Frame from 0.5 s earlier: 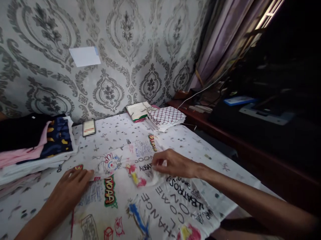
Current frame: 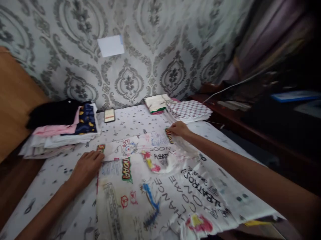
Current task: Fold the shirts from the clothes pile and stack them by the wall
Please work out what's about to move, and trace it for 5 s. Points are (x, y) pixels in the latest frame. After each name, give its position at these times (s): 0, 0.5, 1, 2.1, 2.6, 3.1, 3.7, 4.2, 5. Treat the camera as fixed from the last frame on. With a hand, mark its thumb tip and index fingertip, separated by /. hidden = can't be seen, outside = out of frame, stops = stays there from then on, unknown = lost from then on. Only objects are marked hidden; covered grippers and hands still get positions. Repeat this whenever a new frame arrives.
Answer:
white shirt with colorful doodles: (153, 183) (150, 185) (154, 183) (151, 188) (155, 185) (157, 187) (151, 183) (148, 188) (142, 159)
left hand: (99, 161)/(103, 161) (102, 147)/(98, 149) (115, 150)/(116, 147) (138, 159)/(144, 158) (151, 164)/(152, 159) (147, 180)/(151, 168) (196, 172)/(200, 161) (136, 159)/(144, 164) (117, 200)/(122, 192)
right hand: (166, 130)/(170, 133) (166, 128)/(167, 130) (168, 127)/(167, 127) (179, 160)/(177, 153) (174, 157)/(169, 151) (243, 189)/(241, 202) outside (214, 187)/(204, 192) (182, 154)/(180, 149)

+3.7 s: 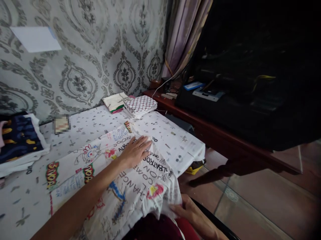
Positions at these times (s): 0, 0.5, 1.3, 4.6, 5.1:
white shirt with colorful doodles: (115, 177) (106, 182) (104, 158) (106, 160) (105, 157)
left hand: (149, 152)/(152, 143) (93, 160)/(105, 162) (79, 210)/(85, 200) unknown
right hand: (169, 206)/(164, 211) (147, 158)/(147, 164) (139, 142)/(138, 138) (155, 143)/(150, 140) (144, 139)/(144, 140)

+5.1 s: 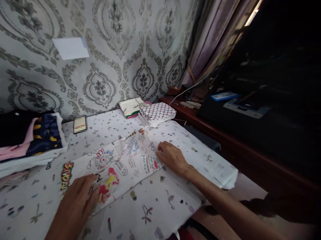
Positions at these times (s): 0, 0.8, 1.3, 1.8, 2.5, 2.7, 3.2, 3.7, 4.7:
left hand: (93, 191)/(96, 179) (71, 207)/(75, 192) (66, 211)/(71, 195) (85, 210)/(91, 191) (67, 160)/(67, 158) (67, 162)/(68, 159) (71, 188)/(67, 192) (61, 196)/(58, 199) (70, 166)/(68, 165)
right hand: (160, 151)/(159, 153) (167, 157)/(165, 153) (169, 159)/(171, 163) (147, 168)/(141, 154) (66, 233)/(62, 235) (65, 228)/(62, 230) outside (94, 198)/(95, 200) (59, 237)/(55, 236)

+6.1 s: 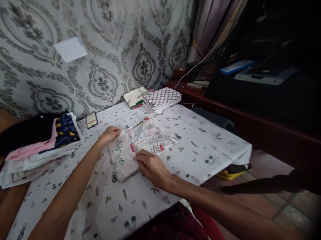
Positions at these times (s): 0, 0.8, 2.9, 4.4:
white shirt with colorful doodles: (140, 147) (137, 145) (165, 135) (144, 102)
left hand: (123, 131)/(119, 135) (109, 135)/(110, 133) (151, 112)/(149, 112) (130, 117)/(132, 117)
right hand: (139, 161)/(133, 163) (129, 162)/(126, 159) (178, 140)/(178, 138) (147, 91)/(147, 91)

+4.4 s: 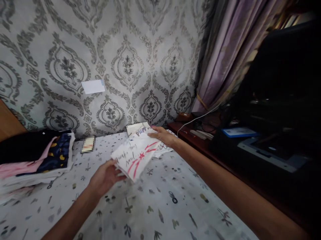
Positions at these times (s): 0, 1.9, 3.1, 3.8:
white shirt with colorful doodles: (136, 153) (137, 129) stops
black sleeveless top: (28, 143) (28, 143) hidden (102, 196)
left hand: (120, 161)/(123, 159) (87, 151)/(91, 145) unknown
right hand: (146, 135)/(146, 133) (136, 129)/(135, 128) (94, 191)/(97, 189) (107, 181)/(107, 182)

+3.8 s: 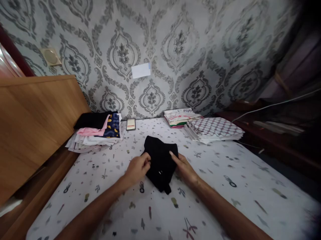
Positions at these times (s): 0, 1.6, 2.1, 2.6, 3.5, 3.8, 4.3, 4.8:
black sleeveless top: (160, 162) (158, 162) (221, 168) (159, 190) (158, 183) (156, 184) (159, 179) (160, 172)
left hand: (150, 162)/(150, 162) (145, 190)/(154, 170) (120, 161)/(126, 152) (123, 153)/(122, 151) unknown
right hand: (169, 150)/(164, 153) (161, 113)/(160, 119) unknown

